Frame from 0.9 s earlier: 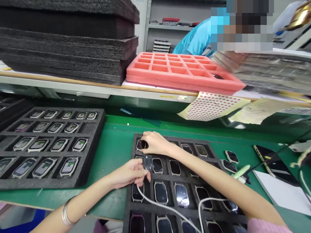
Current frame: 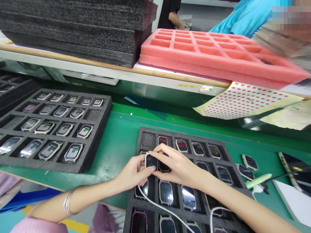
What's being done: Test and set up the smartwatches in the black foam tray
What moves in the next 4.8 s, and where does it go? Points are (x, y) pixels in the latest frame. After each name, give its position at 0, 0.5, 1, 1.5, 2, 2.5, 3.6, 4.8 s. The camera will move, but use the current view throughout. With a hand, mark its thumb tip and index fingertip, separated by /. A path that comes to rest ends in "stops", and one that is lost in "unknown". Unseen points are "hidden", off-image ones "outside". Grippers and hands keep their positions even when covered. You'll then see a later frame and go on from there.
black charging dock with white cable: (147, 162) (147, 167) (147, 167) (147, 168) (147, 168) (150, 156) (160, 158) (155, 168)
silver smartwatch: (151, 162) (151, 166) (151, 166) (151, 166) (151, 165) (150, 139) (153, 143) (153, 143)
silver smartwatch: (163, 140) (163, 140) (163, 140) (163, 140) (163, 140) hidden (167, 155) (157, 165)
left hand: (158, 166)/(156, 164) (156, 172)/(157, 167) (156, 170)/(155, 168) (155, 169)/(156, 166) (155, 169)/(156, 166) (159, 169)/(156, 158) (173, 175)/(168, 165) (164, 170)/(162, 169)
right hand: (156, 169)/(147, 155) (156, 174)/(149, 157) (154, 174)/(148, 155) (154, 173)/(148, 156) (153, 175)/(147, 156) (149, 146)/(149, 137) (171, 162)/(167, 150) (173, 159)/(173, 140)

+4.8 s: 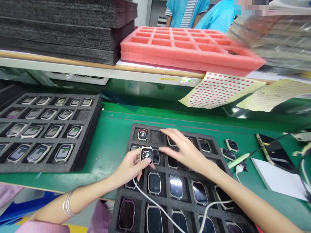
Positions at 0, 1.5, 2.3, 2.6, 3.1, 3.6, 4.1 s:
black charging dock with white cable: (144, 157) (149, 159) (161, 161) (156, 161) (155, 162) (156, 164) (160, 159)
silver smartwatch: (147, 155) (157, 139) stops
silver smartwatch: (172, 140) (175, 140) (168, 160) (162, 158) (162, 161) (162, 162) (175, 140)
left hand: (152, 157)/(151, 158) (157, 171)/(156, 159) (178, 176)/(171, 163) (169, 160)/(165, 159) (168, 163)/(164, 162) (168, 164)/(166, 163) (170, 170)/(166, 156)
right hand: (160, 147)/(160, 130) (174, 144)/(169, 136) (166, 169)/(162, 156) (161, 165)/(158, 151) (160, 170)/(157, 154) (161, 173)/(157, 154) (172, 148)/(170, 136)

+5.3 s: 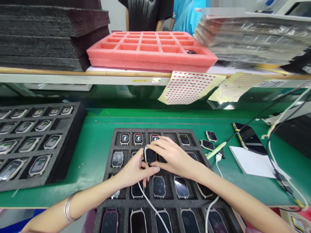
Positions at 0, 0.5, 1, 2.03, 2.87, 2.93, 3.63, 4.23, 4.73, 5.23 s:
black charging dock with white cable: (145, 155) (144, 156) (145, 161) hidden (151, 159) (151, 157) (144, 159) (145, 161) (146, 162) (151, 164)
silver smartwatch: (151, 155) (149, 155) (148, 160) (153, 158) (172, 138) (172, 138) (172, 138) (170, 139) stops
silver smartwatch: (184, 139) (184, 139) (184, 139) (184, 139) (186, 139) (187, 139) (148, 157) (148, 159) (149, 160) (185, 139)
left hand: (159, 169)/(154, 151) (155, 158)/(153, 154) (156, 162)/(153, 161) unknown
right hand: (153, 161)/(146, 150) (151, 160)/(144, 148) (150, 167)/(144, 153) (156, 164)/(150, 148) (186, 145)/(183, 137) (187, 143)/(184, 136) (148, 165)/(144, 153) (163, 148)/(165, 133) (149, 170)/(147, 156) (188, 143)/(184, 133)

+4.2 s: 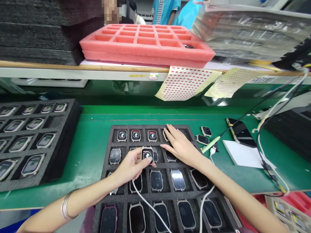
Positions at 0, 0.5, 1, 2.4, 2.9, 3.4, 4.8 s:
black charging dock with white cable: (143, 157) (144, 158) (150, 160) (144, 162) (145, 165) (145, 165) (150, 164)
silver smartwatch: (147, 155) (148, 156) (182, 134) stops
silver smartwatch: (189, 154) (189, 154) (189, 154) (148, 160) (149, 163) (149, 164) (193, 154)
left hand: (155, 156)/(153, 157) (154, 159)/(154, 156) (158, 171)/(155, 156) (155, 163)/(152, 162) (156, 167)/(155, 164) (154, 167)/(154, 162) (159, 180)/(156, 170)
right hand: (161, 144)/(163, 129) (148, 165)/(145, 152) (185, 138)/(181, 129) (149, 166)/(146, 155) (148, 174)/(147, 157) (148, 175)/(147, 157) (193, 159)/(189, 146)

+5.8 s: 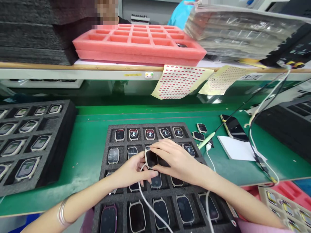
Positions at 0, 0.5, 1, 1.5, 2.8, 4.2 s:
black charging dock with white cable: (145, 159) (142, 162) (142, 162) (142, 162) (144, 160) (138, 155)
left hand: (157, 171)/(156, 157) (153, 164)/(151, 161) (153, 163)/(152, 159) (152, 163)/(153, 159) (154, 168)/(155, 159) (150, 159)/(147, 152)
right hand: (155, 164)/(150, 152) (149, 166)/(143, 154) (147, 168)/(144, 152) (147, 168)/(144, 153) (154, 167)/(149, 154) (148, 157)/(140, 147)

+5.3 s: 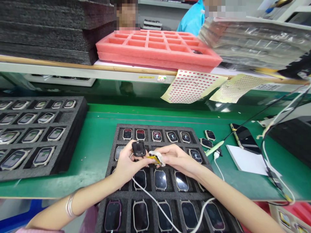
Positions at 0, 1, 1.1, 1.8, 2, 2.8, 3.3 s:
black charging dock with white cable: (139, 149) (143, 147) (146, 150) (146, 158) stops
silver smartwatch: (156, 158) (158, 152) (159, 150) (150, 156) stops
left hand: (154, 160)/(143, 151) (156, 164)/(149, 147) (158, 169)/(152, 150) (159, 160)/(156, 158) (159, 160)/(155, 159) (158, 161)/(155, 159) (156, 161)/(154, 159)
right hand: (161, 161)/(152, 155) (164, 148)/(153, 151) (163, 150)/(154, 147) (153, 164)/(146, 152) (154, 163)/(147, 151) (151, 166)/(147, 151) (151, 166)/(148, 151)

